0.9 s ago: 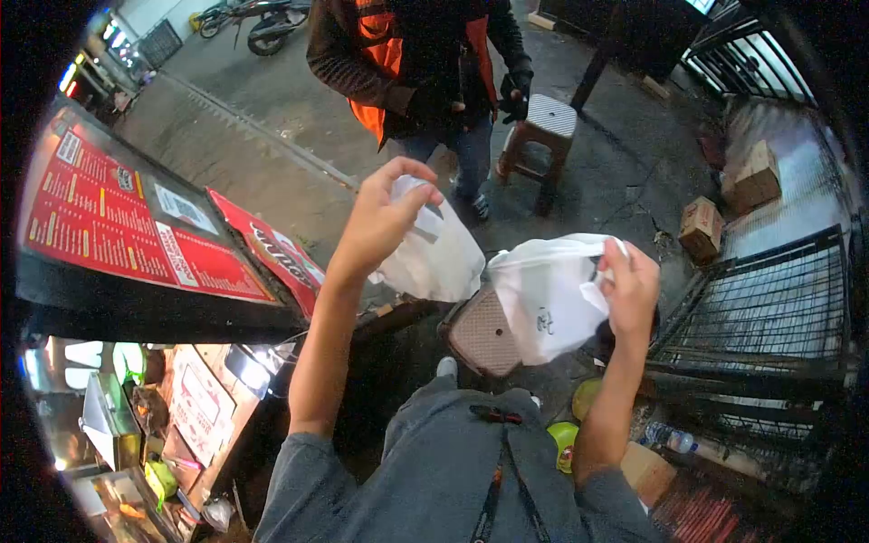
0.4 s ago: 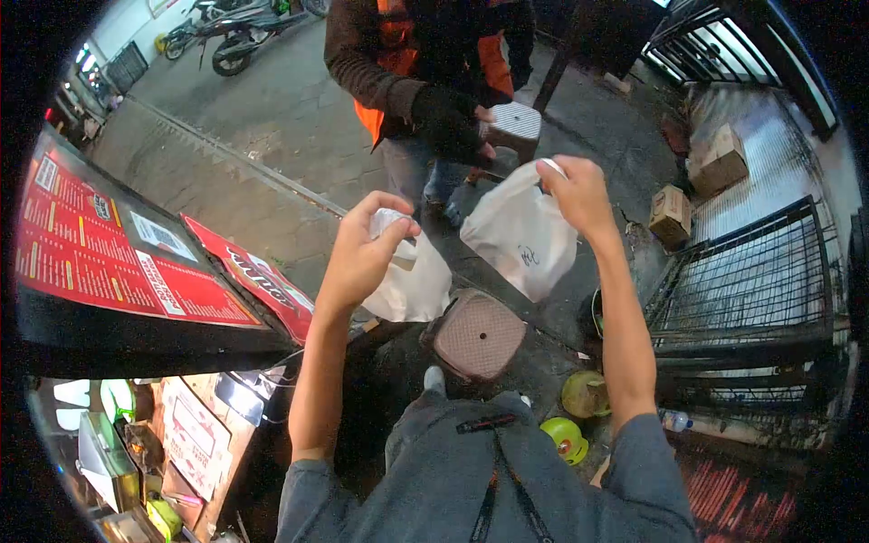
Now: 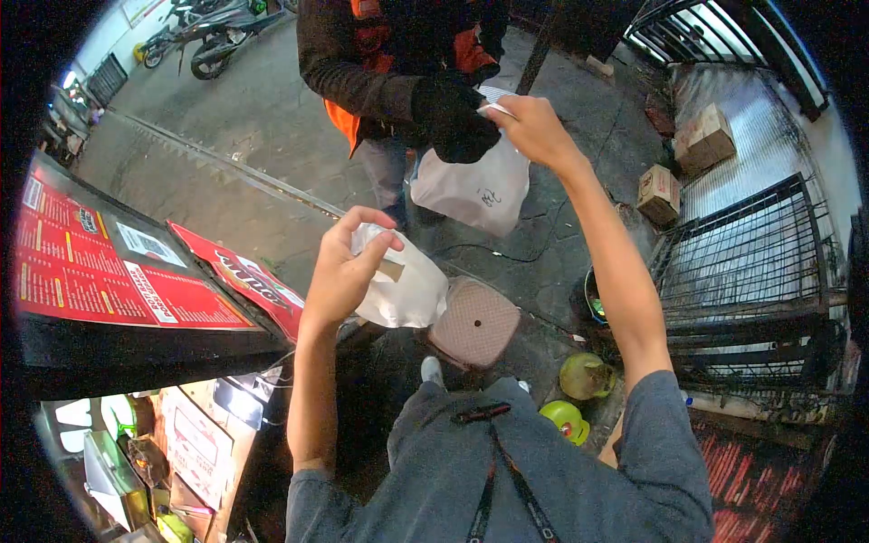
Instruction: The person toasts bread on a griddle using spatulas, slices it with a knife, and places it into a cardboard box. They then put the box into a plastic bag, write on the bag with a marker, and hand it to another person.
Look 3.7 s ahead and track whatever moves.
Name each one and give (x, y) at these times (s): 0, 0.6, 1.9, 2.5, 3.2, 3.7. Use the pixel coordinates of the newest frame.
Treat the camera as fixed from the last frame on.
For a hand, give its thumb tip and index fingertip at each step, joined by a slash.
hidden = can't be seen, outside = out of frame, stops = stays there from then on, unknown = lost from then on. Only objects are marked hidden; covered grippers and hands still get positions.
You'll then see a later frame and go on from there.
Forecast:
white plastic bag with marker writing: (472, 179) (444, 161) (437, 149) stops
plain white plastic bag: (402, 285) (404, 295) (475, 308) (473, 254) (453, 289) (440, 261)
left hand: (391, 236)/(391, 225) (394, 250)/(396, 244) (449, 237)/(446, 212) (366, 423)/(367, 421) (375, 436)/(378, 434) (379, 456)/(383, 456)
right hand: (487, 110)/(496, 117) (510, 87)/(504, 84) (505, 231)/(495, 238) (542, 184)/(520, 184) (510, 219)/(496, 214) (471, 183)/(474, 191)

